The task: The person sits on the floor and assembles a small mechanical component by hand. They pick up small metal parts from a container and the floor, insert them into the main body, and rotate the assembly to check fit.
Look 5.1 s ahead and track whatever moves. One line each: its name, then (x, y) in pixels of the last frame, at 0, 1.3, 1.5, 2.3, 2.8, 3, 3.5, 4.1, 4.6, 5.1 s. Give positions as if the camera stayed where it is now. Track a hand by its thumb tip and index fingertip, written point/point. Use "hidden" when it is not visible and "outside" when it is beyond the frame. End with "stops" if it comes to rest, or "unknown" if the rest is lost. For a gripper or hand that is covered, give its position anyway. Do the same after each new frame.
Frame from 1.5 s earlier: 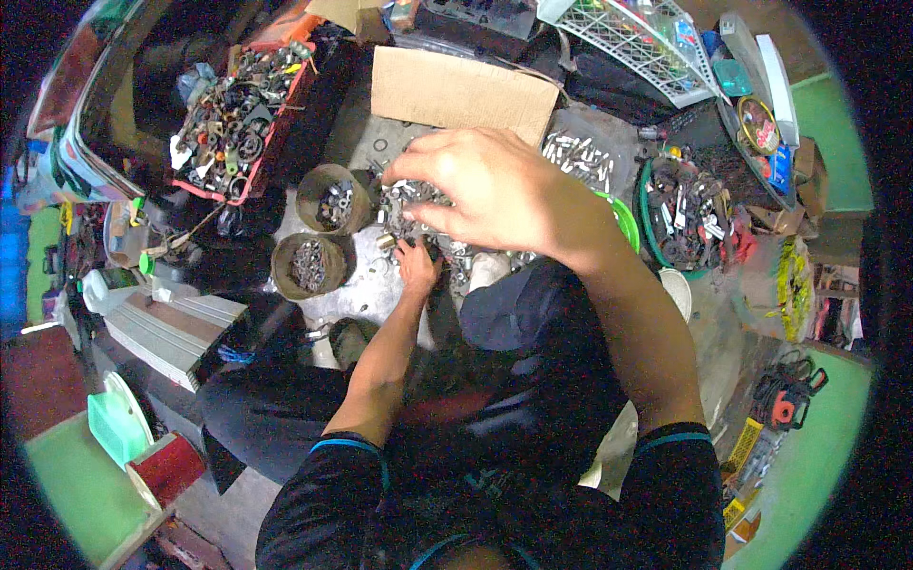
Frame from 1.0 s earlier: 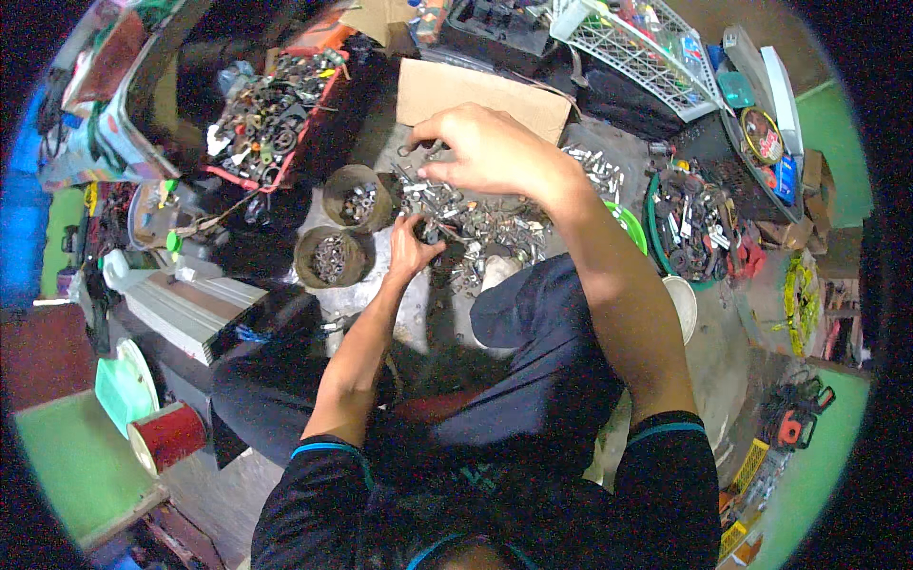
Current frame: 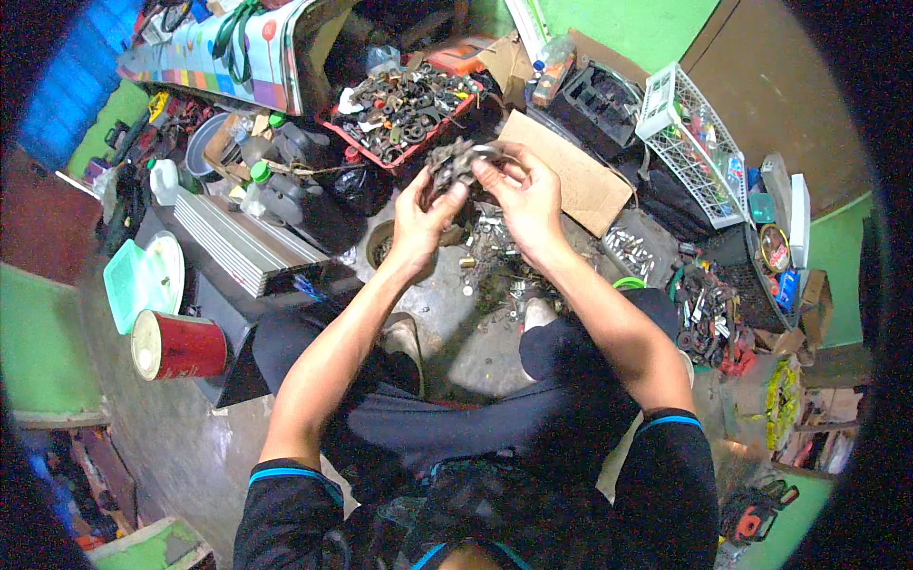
handful of rusty metal parts: (452, 167) (484, 205) (515, 212) (624, 262) (610, 193) (551, 192) (358, 212) (373, 215) (411, 231) (420, 242)
small dark metal piece: (485, 154) (699, 197) (684, 292) (646, 336) hidden hidden hidden hidden hidden hidden
long silver bolt: hidden (466, 210) (502, 217) (621, 263) (628, 202) (579, 203) (450, 179) hidden hidden hidden
left hand: (462, 189)/(454, 164) (457, 167)/(490, 176) (501, 176)/(525, 186) (624, 235)/(636, 253) (595, 165)/(620, 169) (532, 157)/(557, 156) (325, 194)/(358, 182) (339, 198)/(376, 182) (369, 207)/(414, 189) (388, 212)/(428, 206)
right hand: (479, 163)/(484, 146) (697, 198)/(700, 190) (675, 294)/(683, 291) (640, 331)/(648, 330) (643, 234)/(650, 223) (595, 234)/(599, 223) (472, 188)/(475, 180) (430, 167)/(425, 157) (433, 225)/(423, 202) (425, 216)/(418, 210)

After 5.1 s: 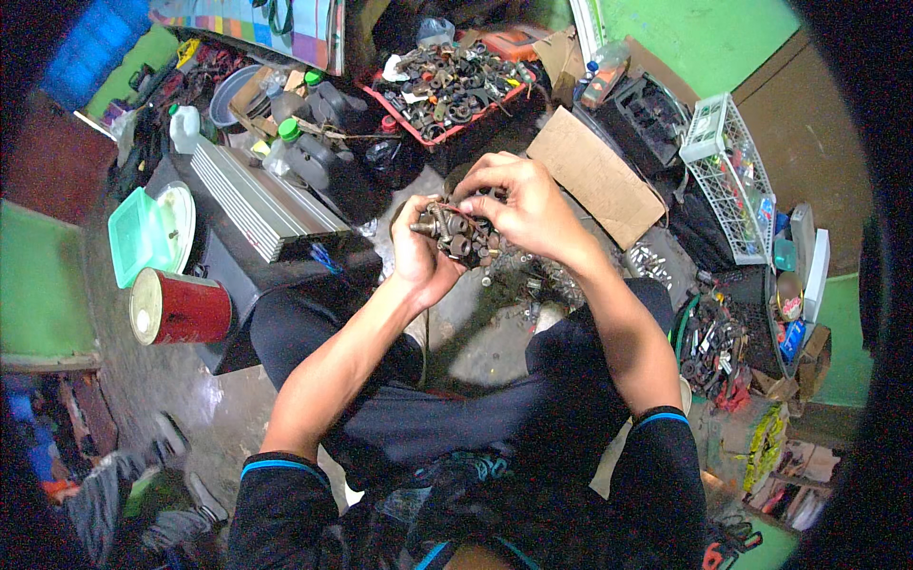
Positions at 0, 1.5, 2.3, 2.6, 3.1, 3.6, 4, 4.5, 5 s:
handful of rusty metal parts: (459, 232) (394, 178) (359, 174) (352, 178) (378, 184) (393, 188) (362, 181) (369, 178) (377, 185)
left hand: (430, 195)/(474, 196) (359, 166)/(410, 156) (331, 162)/(373, 157) (331, 168)/(359, 164) (351, 171)/(387, 167) (352, 174)/(393, 158) (331, 170)/(372, 161) (338, 178)/(367, 160) (331, 186)/(366, 163)
right hand: (471, 207)/(464, 198) (433, 176)/(428, 151) (452, 169)/(446, 160) (439, 188)/(436, 175) (422, 185)/(421, 166) (433, 186)/(424, 169) (442, 184)/(435, 168) (397, 202)/(414, 182) (399, 208)/(419, 194)

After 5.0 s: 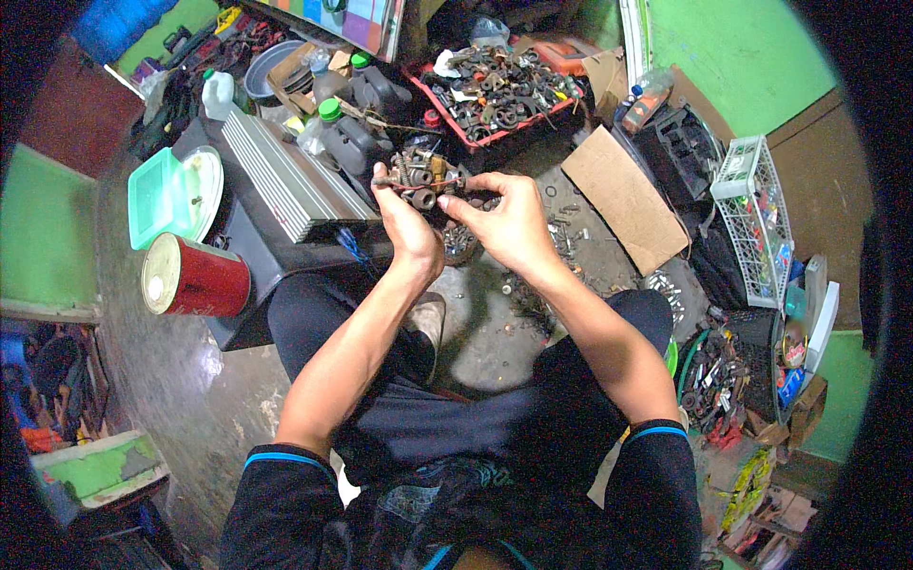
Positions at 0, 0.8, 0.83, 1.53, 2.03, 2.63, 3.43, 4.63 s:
handful of rusty metal parts: (424, 180) (400, 167) (394, 164) (405, 165) (403, 172) (407, 164) (432, 184) (447, 182)
black bracket with round bushing: hidden hidden hidden (429, 195) (427, 199) (426, 202) (440, 225) (449, 227)
left hand: (376, 173)/(415, 155) (359, 159)/(407, 157) (354, 158)/(401, 155) (382, 159)/(420, 142) (385, 166)/(407, 148) (374, 161)/(399, 142) (402, 157)/(428, 162) (426, 154)/(455, 160)
right hand: (446, 206)/(465, 195) (466, 214)/(472, 211) (466, 217)/(472, 212) (451, 193)/(459, 167) (455, 188)/(461, 175) (472, 178)/(474, 161) (445, 200)/(457, 171) (495, 167)/(497, 146)

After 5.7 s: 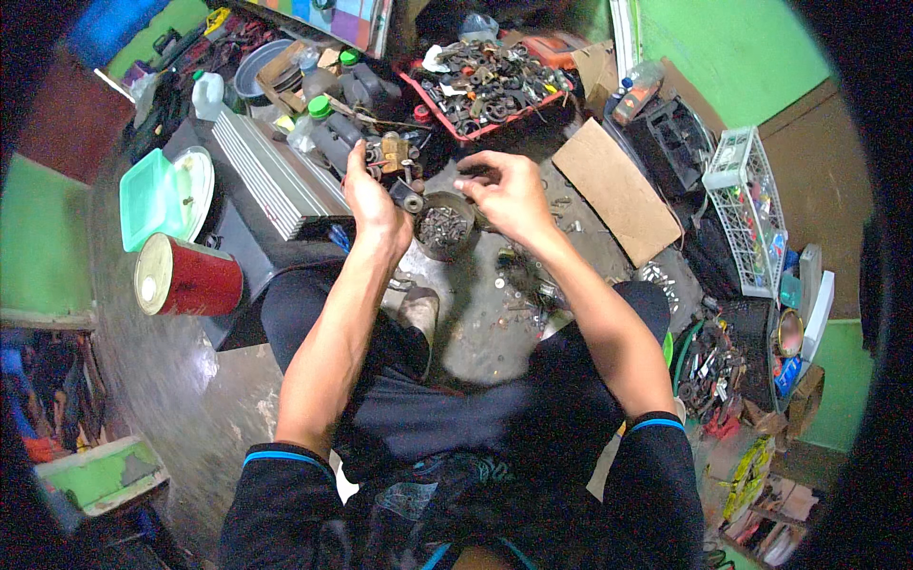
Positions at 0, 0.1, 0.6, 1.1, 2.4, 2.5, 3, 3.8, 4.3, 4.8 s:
handful of rusty metal parts: (391, 161) (393, 161) (419, 166) (403, 167) (389, 152) (388, 147) (403, 164) (473, 159) (587, 261) (610, 267)
black bracket with round bushing: (407, 198) (407, 199) hidden hidden (402, 191) (418, 178) (431, 196) (644, 164) (634, 376) hidden
left hand: (358, 144)/(387, 141) (360, 145)/(388, 142) (386, 149)/(416, 155) (370, 151)/(398, 155) (354, 145)/(391, 132) (354, 144)/(394, 129) (374, 159)/(407, 145) (456, 130)/(485, 136) (593, 236)/(594, 254) (621, 247)/(617, 256)
right hand: (459, 185)/(462, 170) (458, 185)/(459, 166) (443, 186)/(449, 168) (462, 172)/(465, 165) (452, 186)/(454, 165) (441, 187)/(439, 169) (426, 204)/(430, 187) (659, 199)/(663, 187) (632, 380)/(632, 380) (627, 383)/(633, 383)

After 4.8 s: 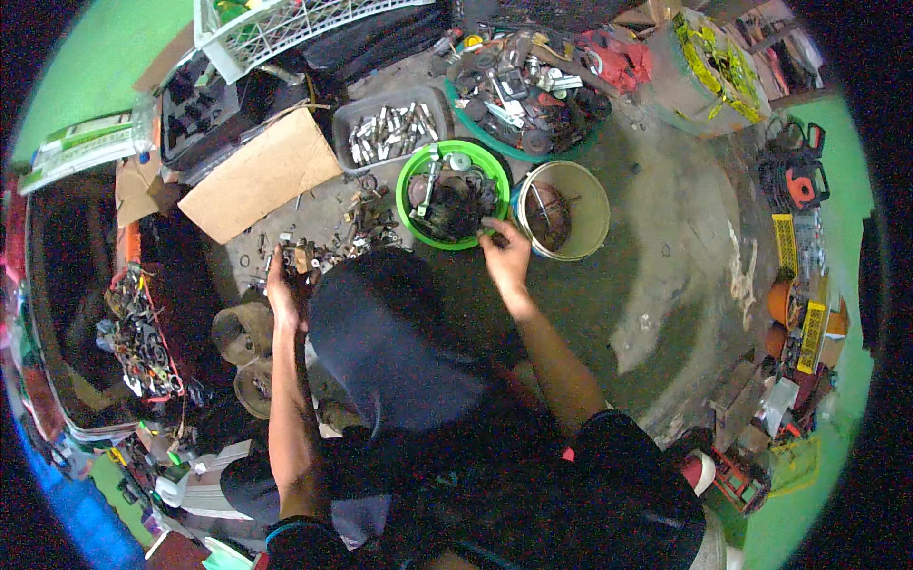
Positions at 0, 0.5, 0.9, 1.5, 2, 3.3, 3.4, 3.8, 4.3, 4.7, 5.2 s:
handful of rusty metal parts: (298, 262) (204, 367) (208, 453) (197, 454) (217, 453) (211, 467) (215, 471) (202, 487) (209, 469) (212, 479) (207, 462)
short steel bolt: hidden hidden hidden (180, 451) (159, 417) hidden hidden hidden hidden hidden hidden
small silver nut: hidden hidden hidden hidden hidden (187, 460) (168, 435) hidden hidden hidden hidden
left hand: (273, 249)/(290, 245) (164, 368)/(190, 342) (174, 471)/(192, 433) (184, 461)/(195, 449) (195, 458)/(203, 446) (189, 471)/(197, 459) (192, 472)/(199, 460) (186, 486)/(193, 479) (187, 471)/(193, 463) (190, 478)/(194, 471) (193, 468)/(195, 460)
right hand: (477, 234)/(485, 222) (251, 220)/(245, 207) (172, 463)/(160, 456) (183, 457)/(178, 447) (154, 418)/(156, 407) (176, 454)/(174, 449) (163, 433)/(162, 429) (194, 430)/(188, 422) (197, 477)/(188, 473) (174, 439)/(169, 437) (199, 475)/(183, 460)

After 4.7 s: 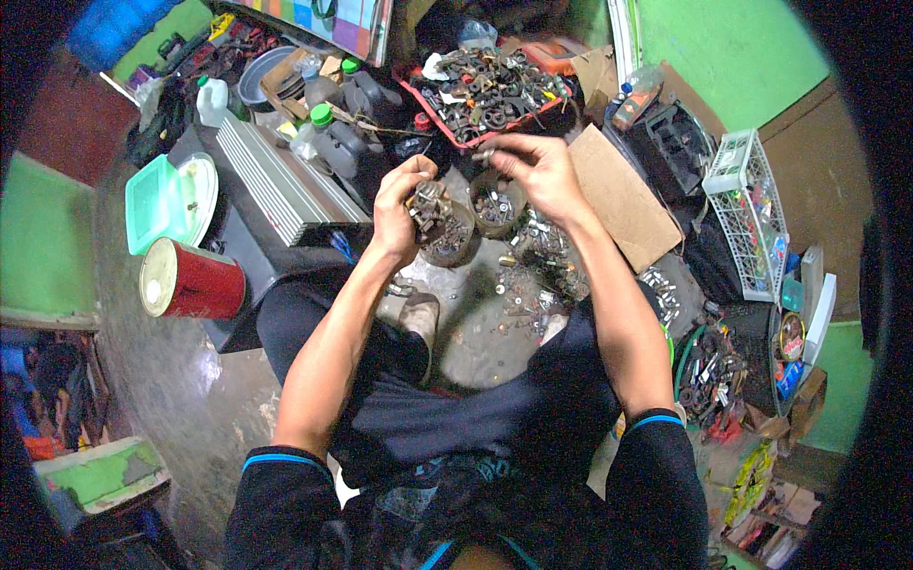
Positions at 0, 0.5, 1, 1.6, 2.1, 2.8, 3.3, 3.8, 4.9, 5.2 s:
handful of rusty metal parts: (429, 208) (432, 194) (429, 195) (406, 184) (439, 185) (423, 184) (426, 179) (387, 166) (395, 166) (401, 171)
left hand: (422, 170)/(430, 177) (410, 167)/(428, 174) (401, 169)/(420, 179) (383, 158)/(404, 166) (424, 160)/(421, 165) (402, 155)/(422, 161) (405, 162)/(424, 167) (367, 156)/(395, 154) (370, 141)/(399, 154) (382, 145)/(410, 153)
right hand: (487, 158)/(479, 146) (449, 192)/(452, 164) (446, 195)/(448, 177) (459, 185)/(459, 166) (451, 182)/(452, 162) (462, 163)/(468, 146) (442, 196)/(444, 172) (476, 185)/(476, 166) (460, 182)/(462, 172) (452, 173)/(450, 155)

